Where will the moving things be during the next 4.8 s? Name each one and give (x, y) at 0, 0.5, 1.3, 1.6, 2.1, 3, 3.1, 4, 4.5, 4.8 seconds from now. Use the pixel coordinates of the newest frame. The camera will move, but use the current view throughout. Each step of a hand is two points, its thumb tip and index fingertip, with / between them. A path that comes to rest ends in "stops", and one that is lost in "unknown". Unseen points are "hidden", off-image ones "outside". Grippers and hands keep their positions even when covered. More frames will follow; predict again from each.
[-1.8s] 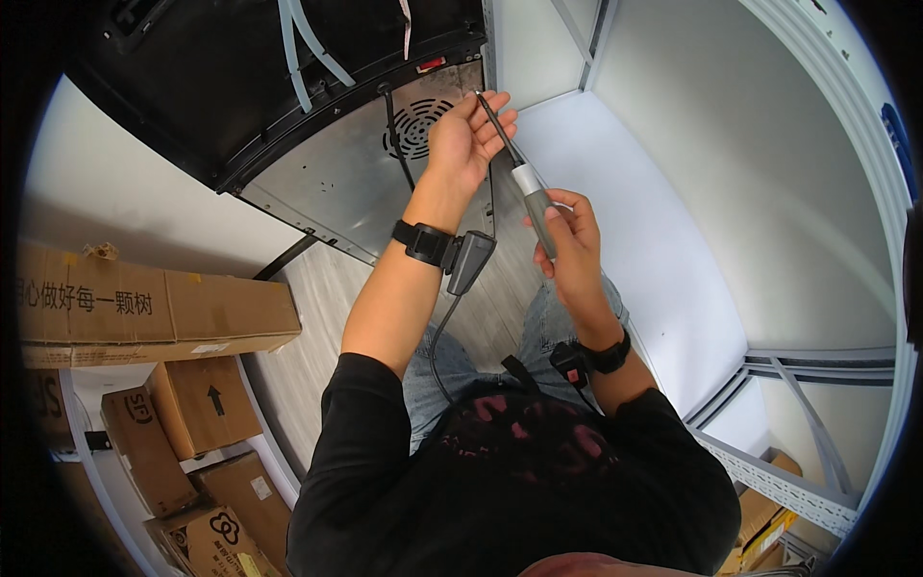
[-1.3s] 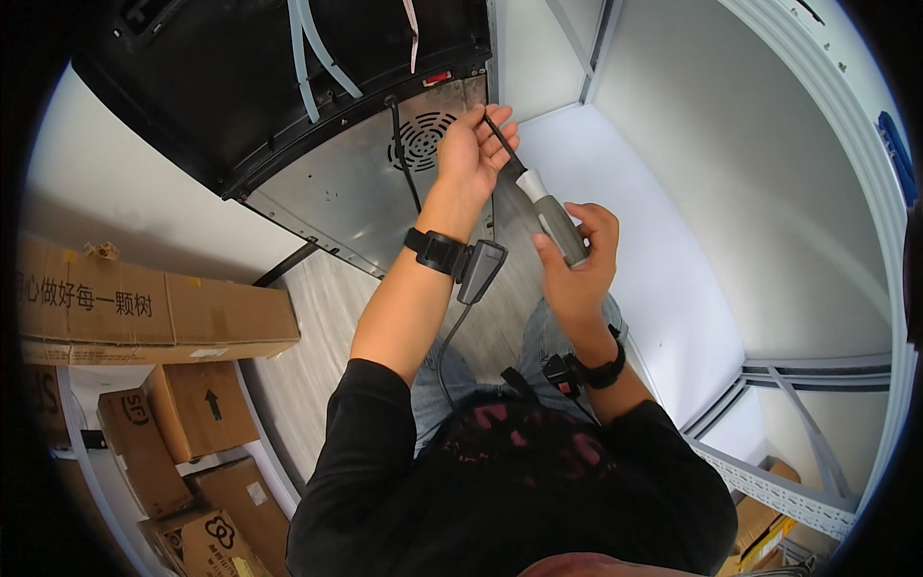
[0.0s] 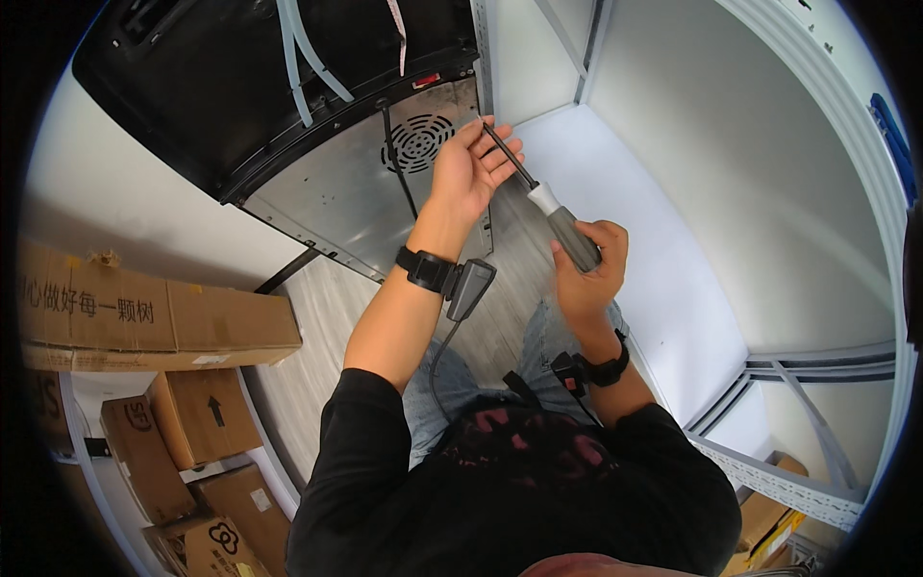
gray-handled screwdriver: (542, 198) (621, 215) (799, 251) (685, 263) (584, 249) (673, 309) (681, 312) (659, 175) (529, 225) (516, 219)
small metal screw: (480, 120) (588, 44) hidden hidden hidden hidden hidden hidden (640, 299) (640, 299)
left hand: (476, 125)/(492, 120) (539, 120)/(555, 121) (740, 54)/(741, 68) (620, 100)/(626, 108) (522, 188)/(526, 190) (631, 302)/(631, 300) (633, 304)/(634, 302) (538, 234)/(541, 230) (465, 208)/(472, 199) (490, 167)/(498, 159)
right hand: (558, 242)/(578, 225) (634, 266)/(650, 249) (777, 317)/(761, 294) (677, 311)/(657, 298) (594, 260)/(591, 260) (672, 319)/(669, 321) (679, 322)/(675, 322) (667, 196)/(651, 189) (550, 248)/(533, 240) (538, 250)/(534, 231)

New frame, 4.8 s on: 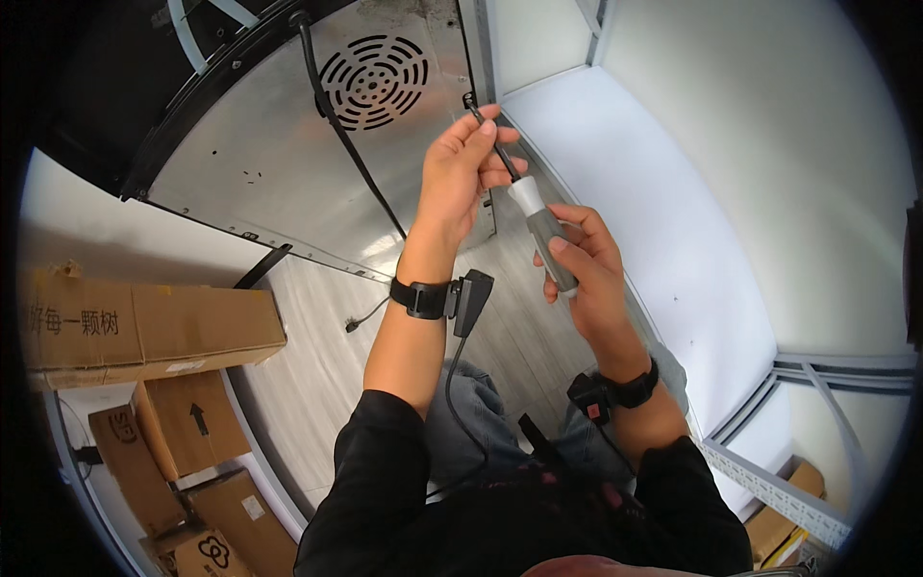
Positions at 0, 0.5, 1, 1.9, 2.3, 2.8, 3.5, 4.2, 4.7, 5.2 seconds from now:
gray-handled screwdriver: (525, 195) (530, 173) (528, 173) (535, 161) (540, 156) (536, 167) stops
small metal screw: (467, 101) (467, 101) (461, 80) (464, 80) (465, 81) (463, 84) (464, 83) (459, 82) stops
left hand: (487, 121)/(498, 114) (490, 98)/(498, 92) (488, 99)/(497, 94) (496, 97)/(499, 93) (496, 95)/(503, 96) (487, 101)/(498, 95) (455, 85)/(486, 87) (485, 90)/(491, 87) stops
right hand: (557, 239)/(551, 212) (567, 214)/(554, 191) (569, 212)/(553, 192) (554, 226)/(587, 186) (566, 223)/(585, 190) (559, 231)/(582, 191) (575, 217)/(593, 176) (568, 230)/(587, 190) (571, 216)/(592, 182) (563, 215)/(578, 187)

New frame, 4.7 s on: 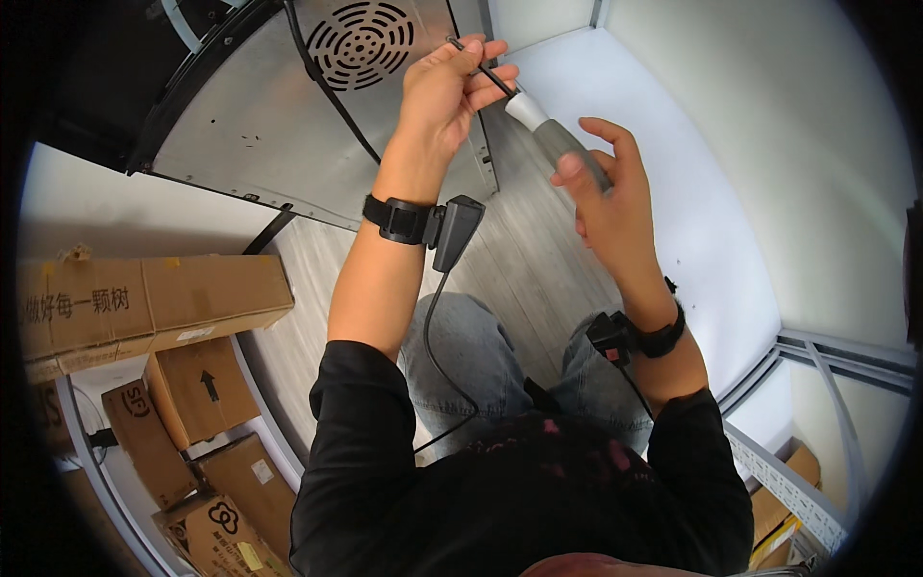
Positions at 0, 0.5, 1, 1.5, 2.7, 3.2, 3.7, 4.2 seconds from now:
left hand: (472, 43)/(485, 41) (469, 45)/(480, 43) (459, 45)/(474, 42) (464, 52)/(476, 46) (447, 50)/(470, 43) (458, 48)/(470, 42) (453, 49)/(470, 41) (450, 50)/(470, 41)
right hand: (556, 162)/(579, 130) (550, 162)/(566, 136) (553, 160)/(567, 134) (555, 166)/(563, 135) (571, 170)/(580, 124) (579, 146)/(580, 118) (561, 169)/(570, 132) (560, 172)/(568, 134)

